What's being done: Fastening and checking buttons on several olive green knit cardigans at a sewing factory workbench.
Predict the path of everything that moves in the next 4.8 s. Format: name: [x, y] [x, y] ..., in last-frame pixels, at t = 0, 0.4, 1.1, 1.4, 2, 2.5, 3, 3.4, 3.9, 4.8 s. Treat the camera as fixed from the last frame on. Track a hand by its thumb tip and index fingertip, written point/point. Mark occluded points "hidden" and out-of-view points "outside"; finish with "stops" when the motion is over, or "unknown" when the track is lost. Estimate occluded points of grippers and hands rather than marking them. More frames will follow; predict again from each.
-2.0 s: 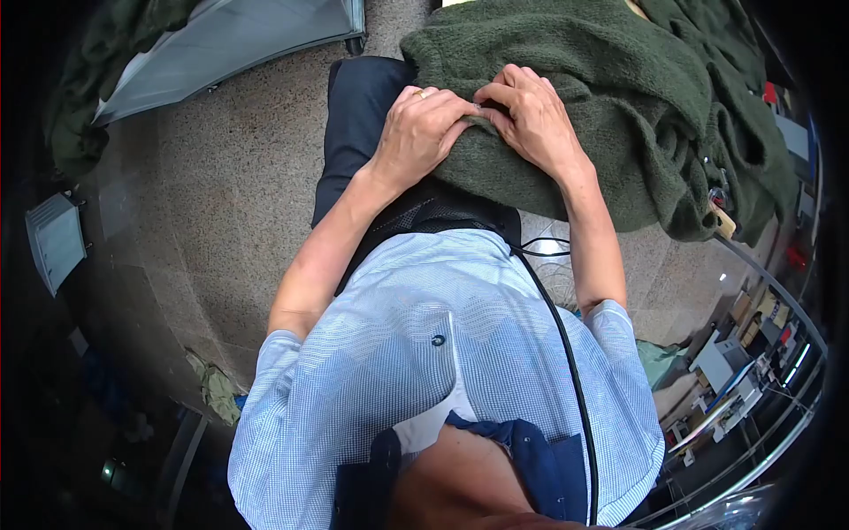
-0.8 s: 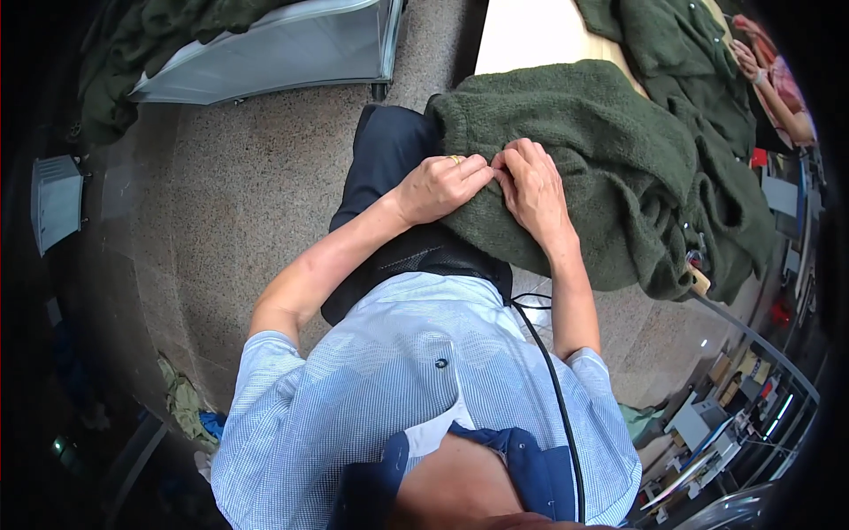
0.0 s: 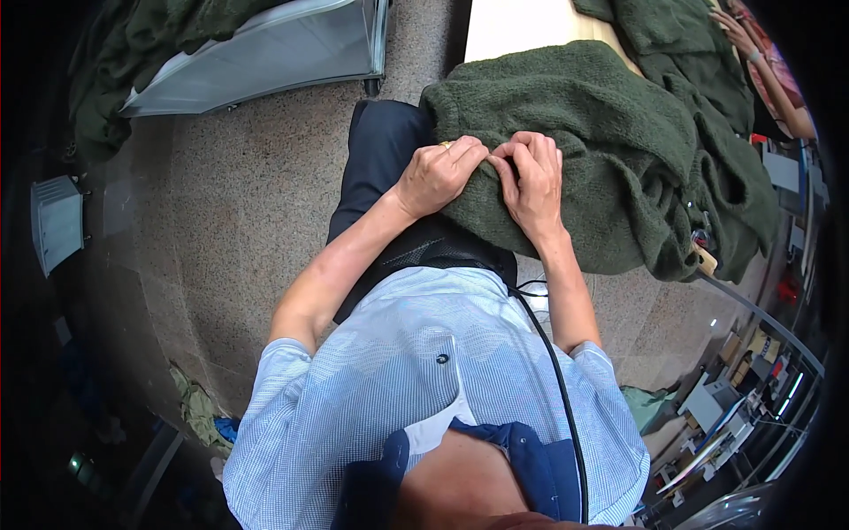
olive green knit cardigan: [594, 146] [610, 143] [614, 148] [607, 142] [595, 146] stops
right hand: [498, 158]/[504, 153] [494, 149]/[497, 148] [488, 159]/[492, 149] [486, 167]/[489, 147] [494, 161]/[490, 149] [497, 161]/[491, 148] [492, 167]/[489, 157] [493, 168]/[491, 158] stops

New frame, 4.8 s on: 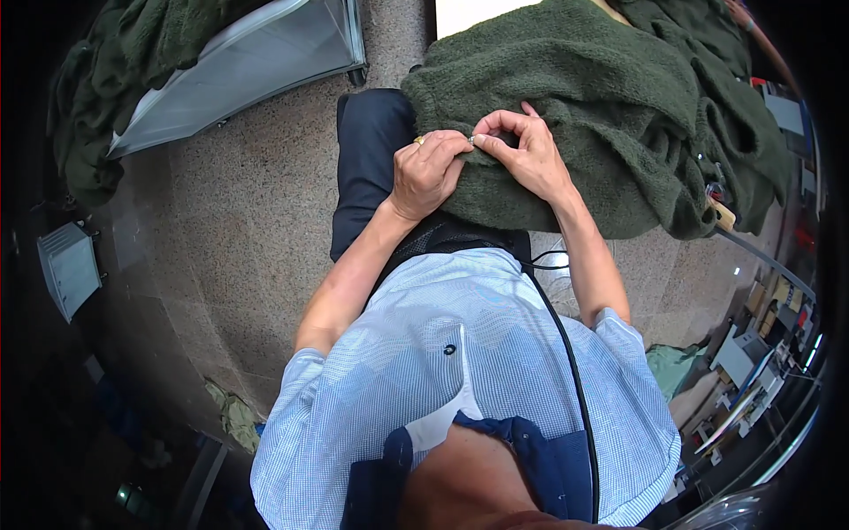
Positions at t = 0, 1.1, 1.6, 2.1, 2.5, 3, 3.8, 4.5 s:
left hand: [457, 152]/[466, 145] [461, 149]/[465, 128] [462, 151]/[467, 129] [464, 148]/[466, 131] [464, 149]/[465, 134] [459, 143]/[464, 137] [470, 143]/[466, 134] [472, 141]/[469, 137]

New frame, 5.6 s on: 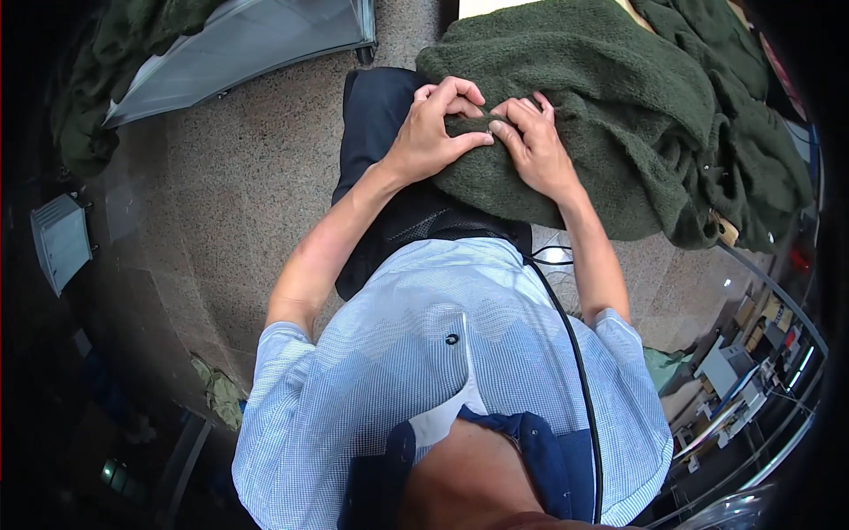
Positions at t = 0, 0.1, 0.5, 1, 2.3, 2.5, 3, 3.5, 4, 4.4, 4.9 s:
olive green knit cardigan: [604, 106] [605, 107] [605, 110] [599, 110] [621, 116] [624, 116] [628, 124] [624, 120] stops
left hand: [489, 140]/[477, 101] [490, 141]/[479, 102] [491, 135]/[478, 110] [485, 123]/[483, 107] [509, 147]/[522, 129] [504, 148]/[512, 141] [516, 164]/[527, 151] [510, 161]/[528, 143] [505, 142]/[516, 134] stops
right hand: [493, 124]/[496, 118] [494, 122]/[497, 119] [496, 116]/[496, 120] [494, 123]/[500, 123] [544, 150]/[550, 130] [565, 152]/[579, 138] [546, 145]/[550, 132] [524, 124]/[527, 113] [525, 126]/[527, 119] [534, 151]/[530, 135] [536, 155]/[529, 133]

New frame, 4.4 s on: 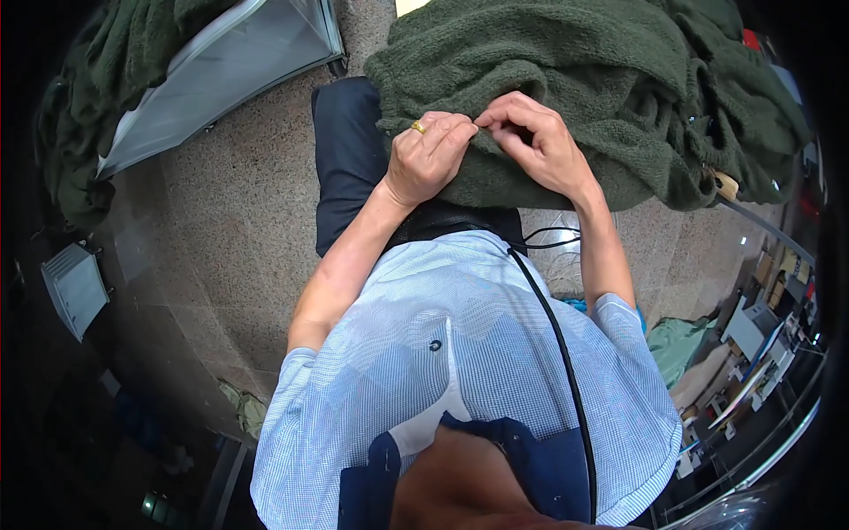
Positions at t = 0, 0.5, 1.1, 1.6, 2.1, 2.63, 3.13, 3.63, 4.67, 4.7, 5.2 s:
olive green knit cardigan: [581, 82] [579, 83] [579, 81] [580, 81] [584, 69] [601, 76] [604, 75] [599, 81] [576, 85] [574, 88] [570, 95]
left hand: [462, 132]/[473, 126] [464, 130]/[473, 121] [469, 127]/[480, 118] [478, 128]/[485, 120] [475, 127]/[484, 118] [477, 128]/[482, 115] [474, 133]/[476, 116] [472, 129]/[470, 117] [470, 118]/[475, 104] stops
right hand: [496, 135]/[488, 119] [502, 139]/[487, 117] [510, 119]/[495, 110] [490, 110]/[487, 105] [493, 110]/[492, 106] [490, 115]/[487, 112] [484, 116]/[487, 108] [483, 128]/[483, 116] [492, 110]/[486, 103] stops

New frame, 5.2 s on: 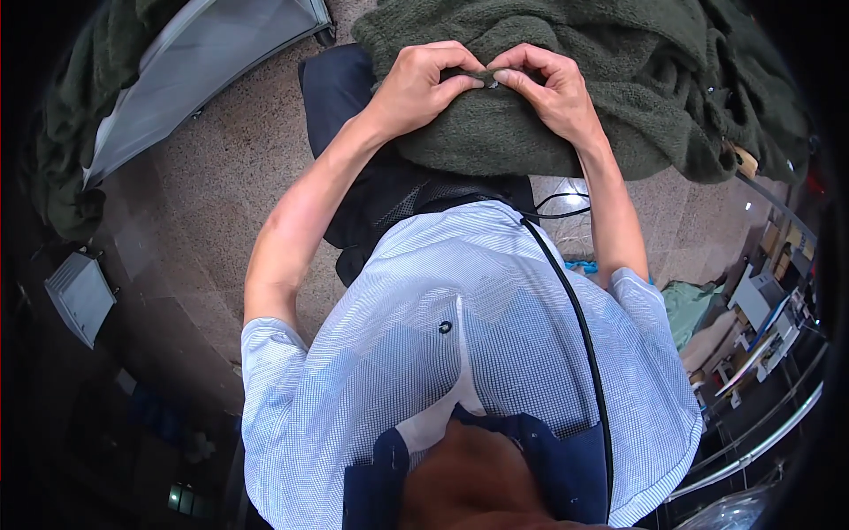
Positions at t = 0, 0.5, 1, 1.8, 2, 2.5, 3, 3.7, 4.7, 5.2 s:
left hand: [474, 82]/[480, 70] [477, 74]/[483, 62] [480, 74]/[488, 62] [488, 72]/[491, 66] [483, 71]/[486, 67] [486, 62]/[481, 53] [479, 70]/[485, 59] stops

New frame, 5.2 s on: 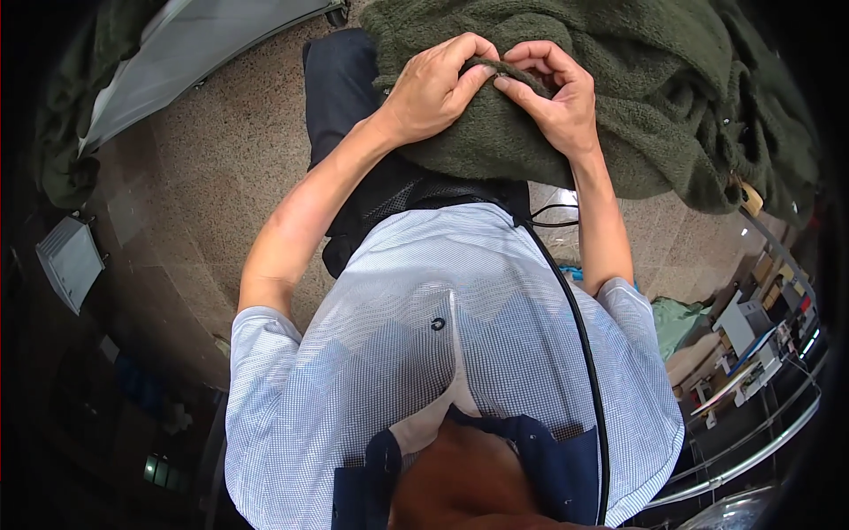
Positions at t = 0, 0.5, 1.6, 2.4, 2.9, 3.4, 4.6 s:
olive green knit cardigan: [597, 72] [596, 71] [621, 67] [610, 51] [610, 51] [617, 53] [610, 59]
left hand: [488, 70]/[491, 57] [489, 71]/[483, 57] [493, 89]/[501, 67] [486, 84]/[499, 59] [508, 112]/[502, 82] [514, 107]/[520, 95] [512, 89]/[508, 76]
right hand: [496, 84]/[505, 57] [495, 83]/[510, 44] [539, 29]/outside [527, 83]/[529, 72] [522, 102]/[537, 96] [528, 57]/[518, 58] [525, 98]/[530, 88]

